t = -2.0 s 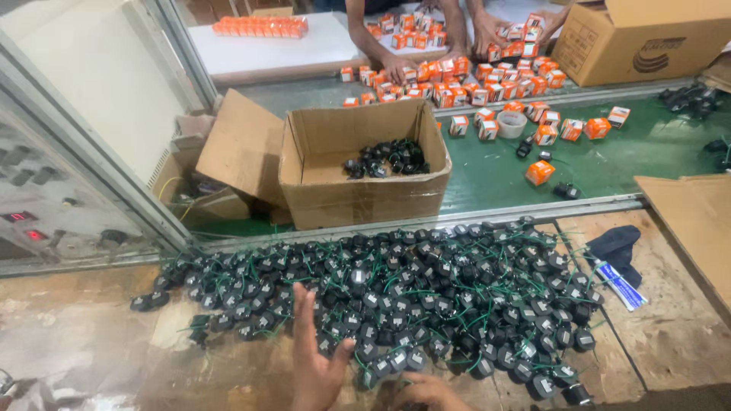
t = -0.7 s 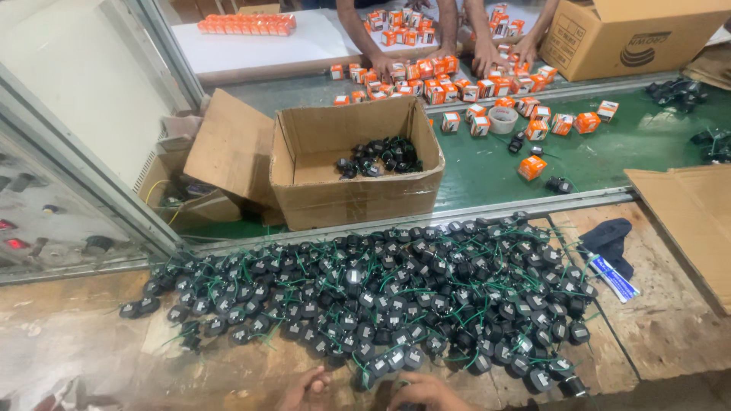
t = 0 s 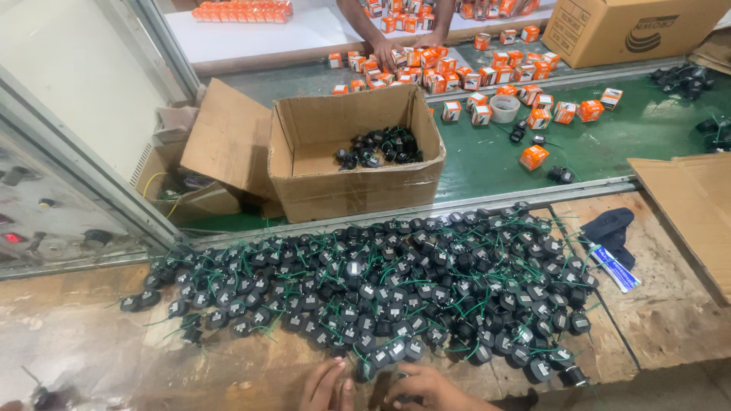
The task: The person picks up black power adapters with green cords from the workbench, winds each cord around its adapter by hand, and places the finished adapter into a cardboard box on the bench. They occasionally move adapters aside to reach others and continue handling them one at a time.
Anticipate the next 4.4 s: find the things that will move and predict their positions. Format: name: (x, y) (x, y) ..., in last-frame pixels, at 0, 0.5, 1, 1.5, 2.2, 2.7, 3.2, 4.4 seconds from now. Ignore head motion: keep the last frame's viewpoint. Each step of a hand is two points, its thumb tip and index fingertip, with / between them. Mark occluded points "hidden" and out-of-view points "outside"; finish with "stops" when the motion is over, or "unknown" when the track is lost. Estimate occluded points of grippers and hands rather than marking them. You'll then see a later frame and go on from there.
black adapter with green cord: (409, 398) hidden hidden hidden (410, 397) (408, 255) hidden hidden
left hand: (345, 378)/(339, 366) (378, 360)/(360, 334) (390, 368)/(366, 351) (376, 371)/(359, 356) (350, 378)/(335, 364) (363, 379)/(349, 366) (365, 373)/(354, 363) (355, 362)/(352, 352)

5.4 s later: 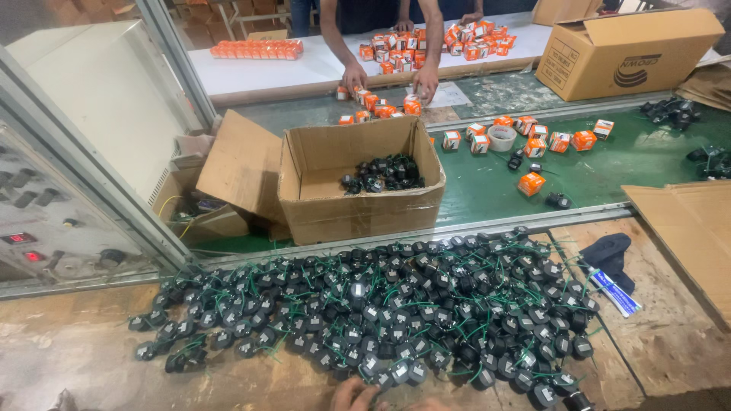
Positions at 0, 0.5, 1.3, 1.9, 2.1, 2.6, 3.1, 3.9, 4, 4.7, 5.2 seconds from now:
black adapter with green cord: (369, 389) (368, 387) (422, 407) (418, 410) outside outside outside outside outside outside outside
left hand: (379, 385)/(379, 373) (359, 365)/(349, 356) (417, 406)/(411, 398) (348, 389)/(334, 381) (337, 387)/(325, 374) (370, 384)/(362, 372) (328, 388)/(330, 369) (401, 410)/(393, 399) (399, 405)/(387, 393) (358, 372)/(361, 358) (345, 388)/(344, 380)
right hand: outside/(388, 396) outside/(390, 408) outside/(406, 387) (411, 407)/(399, 400) outside/(395, 410) (384, 409)/(378, 409) outside/(381, 402) outside/(394, 394) outside/(392, 407) (389, 401)/(376, 394) outside/(383, 392)

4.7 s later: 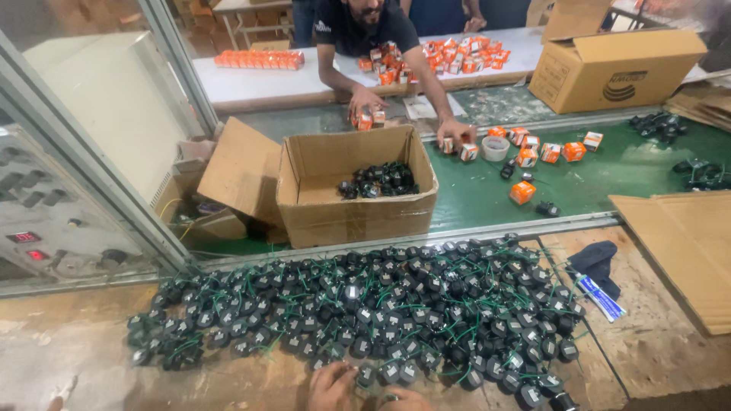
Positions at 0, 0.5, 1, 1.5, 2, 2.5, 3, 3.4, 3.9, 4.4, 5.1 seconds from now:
black adapter with green cord: outside outside (396, 410) outside outside (399, 310) hidden hidden hidden hidden hidden
black adapter with green cord: hidden (314, 376) (314, 376) (314, 376) (318, 373) (314, 375) (313, 389) outside outside outside outside
black adapter with green cord: (345, 374) (345, 374) (345, 374) (345, 374) (345, 374) (345, 374) (345, 374) (345, 374) (345, 374) (341, 385) outside
left hand: (350, 373)/(354, 360) (337, 389)/(337, 380) (388, 392)/(392, 387) outside/(376, 410) (340, 377)/(316, 363) (331, 378)/(324, 367) (313, 386)/(311, 374) (395, 402)/(398, 398) outside/(351, 406) (344, 390)/(337, 367) outside
right hand: (380, 403)/(368, 396) outside/(374, 393) outside/(382, 392) outside outside (378, 324)/(388, 307) (373, 219)/(372, 205) outside/(382, 410) outside outside outside

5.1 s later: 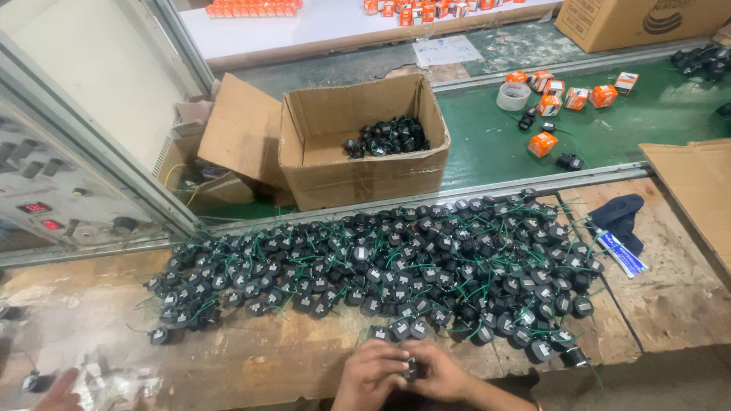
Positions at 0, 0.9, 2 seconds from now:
black adapter with green cord: (418, 370) (407, 375) (407, 354)
black adapter with green cord: (409, 368) hidden (400, 380)
left hand: (404, 378)/(399, 368) (378, 361)/(382, 335) (390, 362)/(378, 359)

